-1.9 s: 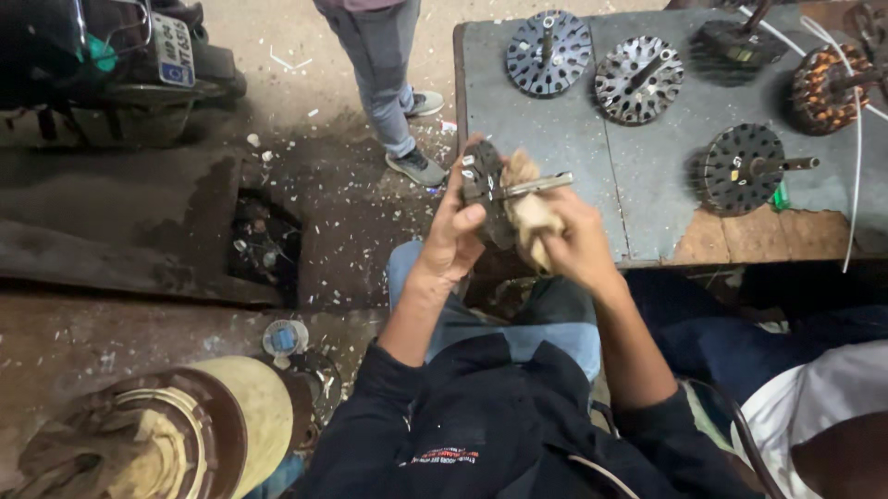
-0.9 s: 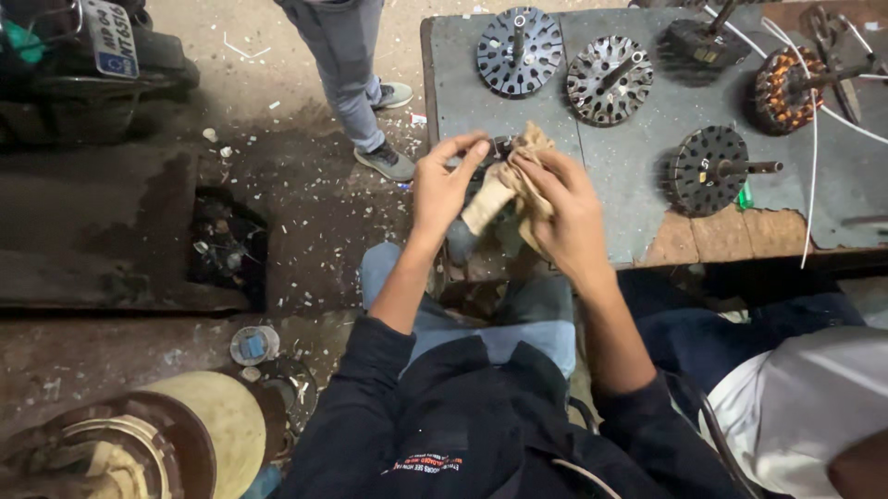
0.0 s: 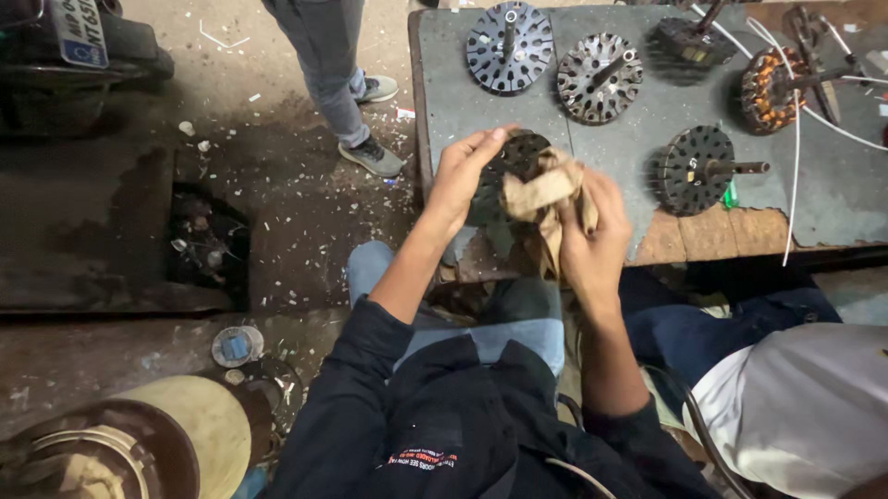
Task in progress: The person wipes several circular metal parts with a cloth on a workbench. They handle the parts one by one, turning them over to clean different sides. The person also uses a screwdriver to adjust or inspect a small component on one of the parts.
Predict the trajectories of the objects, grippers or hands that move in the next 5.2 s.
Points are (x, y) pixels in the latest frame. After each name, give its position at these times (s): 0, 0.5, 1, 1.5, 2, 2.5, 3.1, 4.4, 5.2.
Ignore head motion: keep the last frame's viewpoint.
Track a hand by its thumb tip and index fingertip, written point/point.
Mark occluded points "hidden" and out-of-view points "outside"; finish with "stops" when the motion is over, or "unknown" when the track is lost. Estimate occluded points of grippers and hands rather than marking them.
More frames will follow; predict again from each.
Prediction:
dark olive slotted metal disc with shaft: (505, 176) (516, 172) (515, 166) (515, 170) (509, 173) (517, 199) (479, 188) (648, 159) (654, 150)
beige cloth rag: (549, 201) (525, 225) (516, 224) (532, 224) (551, 217) (546, 192) (568, 167) (574, 198) (537, 176)
blue-black slotted metal disc with shaft: (508, 49) (508, 49) (508, 49) (508, 49) (508, 49) (508, 49) (508, 49) (508, 49) (490, 50)
left hand: (500, 136)/(517, 131) (501, 133)/(523, 128) (499, 130)/(523, 125) (498, 132)/(521, 129) (518, 151)/(513, 133) (512, 195)/(493, 156) (447, 170)/(448, 155) (533, 178)/(541, 161) (477, 25)/(474, 18)
right hand: (561, 205)/(567, 172) (537, 234)/(534, 199) (528, 260)/(516, 221) (552, 243)/(547, 199) (543, 253)/(544, 215) (540, 191)/(554, 162) (542, 211)/(562, 157) (694, 147)/(708, 137) (517, 213)/(532, 170)

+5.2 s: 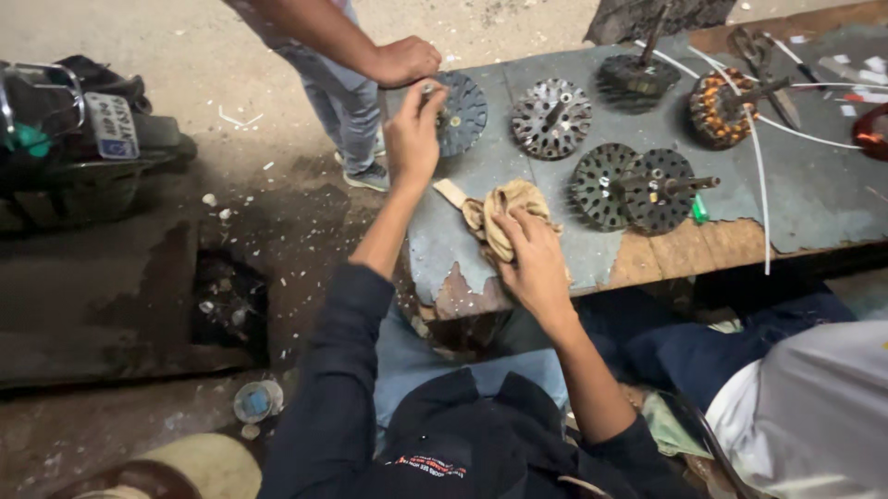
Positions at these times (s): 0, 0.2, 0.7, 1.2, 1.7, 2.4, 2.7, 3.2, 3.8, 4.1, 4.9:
beige cloth rag: (508, 218) (507, 211) (457, 167) (429, 177) (460, 223) (436, 192) (462, 211) (473, 225) (521, 221) (462, 264) (514, 214)
blue-black slotted metal disc with shaft: (452, 112) (333, 183) (265, 334) (356, 225) (402, 212) (412, 223) (428, 224) (450, 223) (451, 229) (451, 221) (477, 239)
left hand: (437, 93)/(435, 87) (280, 168)/(307, 158) (238, 330)/(243, 297) (330, 214)/(344, 195) (352, 195)/(368, 194) (370, 198)/(389, 196) (377, 200)/(390, 205) (398, 199)/(411, 204) (405, 200)/(416, 206) (403, 198)/(416, 203) (471, 174)/(479, 169)
right hand: (494, 254)/(500, 213) (499, 255)/(501, 212) (431, 194)/(433, 151) (439, 205)/(434, 165) (475, 244)/(469, 210) (454, 227)/(434, 200) (489, 232)/(475, 202) (486, 255)/(472, 221) (535, 235)/(539, 205) (482, 293)/(467, 261) (532, 212)/(523, 175)

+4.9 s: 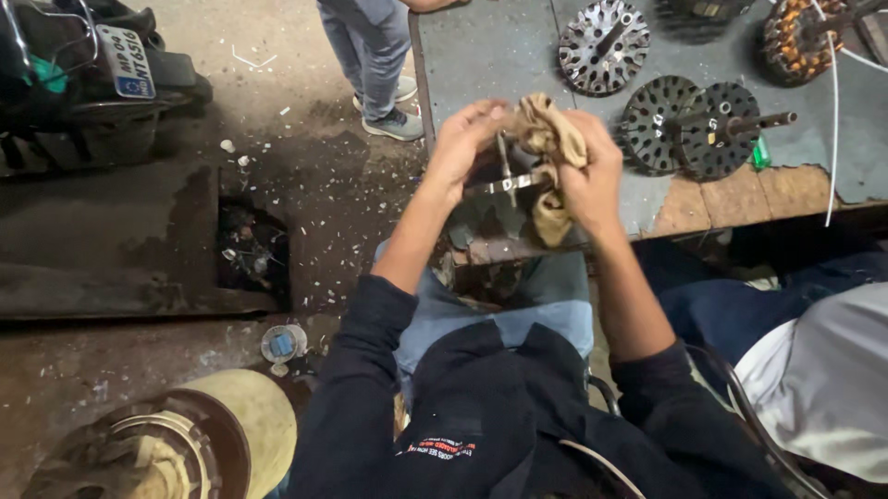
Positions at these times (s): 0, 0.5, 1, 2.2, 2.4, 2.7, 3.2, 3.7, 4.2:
beige cloth rag: (547, 155) (526, 151) (596, 171) (532, 166) (534, 190) (544, 204) (562, 213) (549, 199) (543, 189)
blue-black slotted metal disc with shaft: (505, 184) (498, 210) (510, 215) (486, 185) (486, 186) (486, 197) (501, 210) (504, 187) (495, 171)
left hand: (501, 112)/(509, 107) (496, 246)/(457, 213) (499, 184)/(500, 167) (462, 179)/(458, 158) (465, 187)/(456, 162) (464, 216)/(452, 191) (477, 235)/(461, 219) (510, 191)/(510, 169) (489, 179)/(488, 162)
right hand: (568, 154)/(559, 111) (534, 171)/(535, 134) (606, 180)/(624, 156) (537, 206)/(524, 164) (528, 229)/(513, 191) (541, 222)/(562, 180) (556, 212)/(561, 180) (551, 196)/(560, 163) (518, 210)/(508, 181)

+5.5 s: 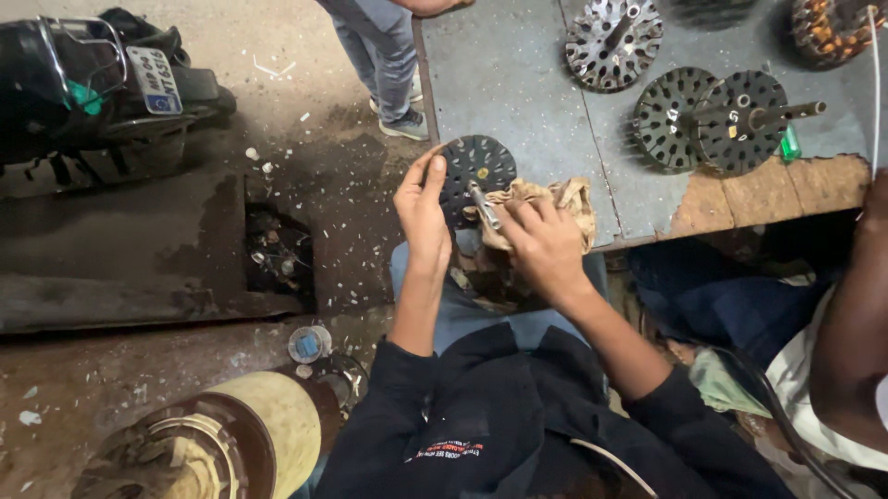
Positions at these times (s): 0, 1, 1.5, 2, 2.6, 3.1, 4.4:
beige cloth rag: (544, 211) (515, 207) (562, 165) (579, 165) stops
blue-black slotted metal disc with shaft: (475, 180) (497, 165) (499, 175) (498, 166) (510, 194) (510, 186) (500, 173)
left hand: (438, 161)/(443, 150) (463, 177)/(468, 160) (493, 190)/(479, 159) (464, 199)/(483, 168) (509, 200)/(505, 179) (508, 194)/(502, 177) (485, 160)/(481, 148)
right hand: (514, 240)/(497, 207) (497, 234)/(482, 189) (544, 196)/(563, 131) (499, 189)/(508, 160) (523, 201)/(528, 176) (522, 194)/(526, 175) (506, 157)/(508, 143)

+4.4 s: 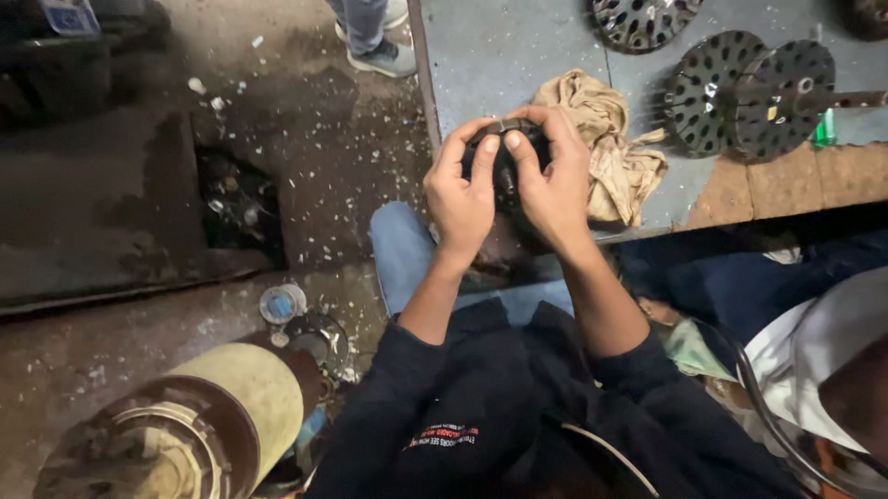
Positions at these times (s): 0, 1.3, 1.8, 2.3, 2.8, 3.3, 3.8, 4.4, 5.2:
blue-black slotted metal disc with shaft: (506, 155) (504, 176) (510, 174) (482, 167) (508, 159) (507, 158) (517, 163) (514, 163) (520, 175)
green-handled screwdriver: (824, 128) (829, 138) outside (604, 211) (554, 192) (507, 197) (539, 190) (603, 208) (542, 220)
left hand: (489, 139)/(484, 122) (487, 153)/(479, 135) (496, 154)/(485, 134) (477, 152)/(464, 131) (507, 140)/(497, 122) (504, 140)/(494, 122) (510, 141)/(499, 127) (506, 140)/(497, 125) (521, 150)/(513, 135)
right hand: (515, 137)/(520, 119) (812, 157)/(830, 147) outside (614, 217)/(694, 203) (562, 191)/(621, 206) (514, 189)/(559, 220) (542, 180)/(588, 205) (590, 182)/(643, 204) (523, 204)/(562, 238)

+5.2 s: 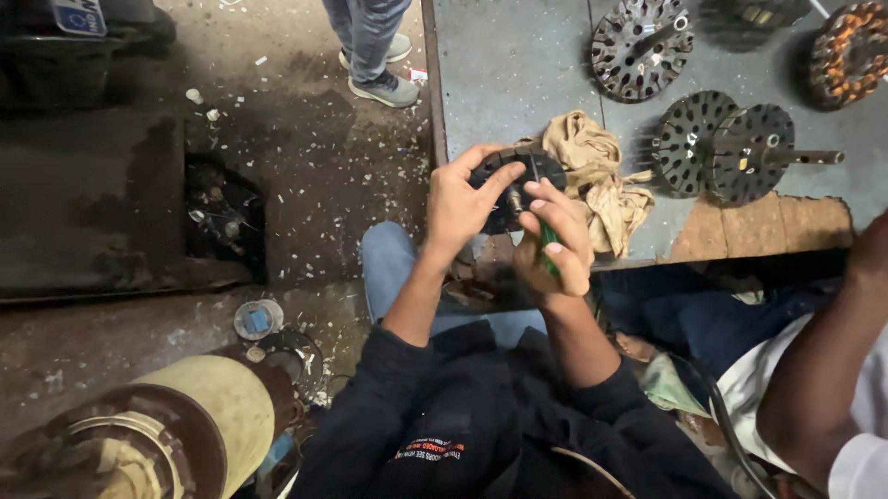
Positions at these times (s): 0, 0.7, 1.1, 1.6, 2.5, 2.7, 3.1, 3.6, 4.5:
beige cloth rag: (592, 173) (592, 173) (592, 173) (592, 173) (592, 173) (592, 173) (592, 173) (592, 173) (587, 87)
blue-black slotted metal disc with shaft: (516, 189) (522, 179) (520, 183) (521, 188) (511, 187) (511, 186) (509, 184) (489, 188) (423, 222)
green-handled screwdriver: (545, 229) (528, 228) (554, 240) (765, 305) (800, 174) (800, 173) (794, 177) (807, 188) (807, 188)
left hand: (519, 165)/(511, 150) (521, 161)/(509, 148) (521, 160)/(510, 145) (517, 160)/(509, 147) (504, 158)/(494, 148) (505, 158)/(495, 146) (504, 154)/(496, 147) (474, 165)/(467, 157) (376, 239)/(374, 218)
right hand: (521, 215)/(559, 249) (498, 211)/(521, 246) (531, 227)/(567, 255) (749, 276)/(786, 318) (791, 186)/(802, 180) (789, 186)/(798, 180) (789, 187)/(810, 182) (596, 233)/(668, 191) (588, 128)/(594, 89)

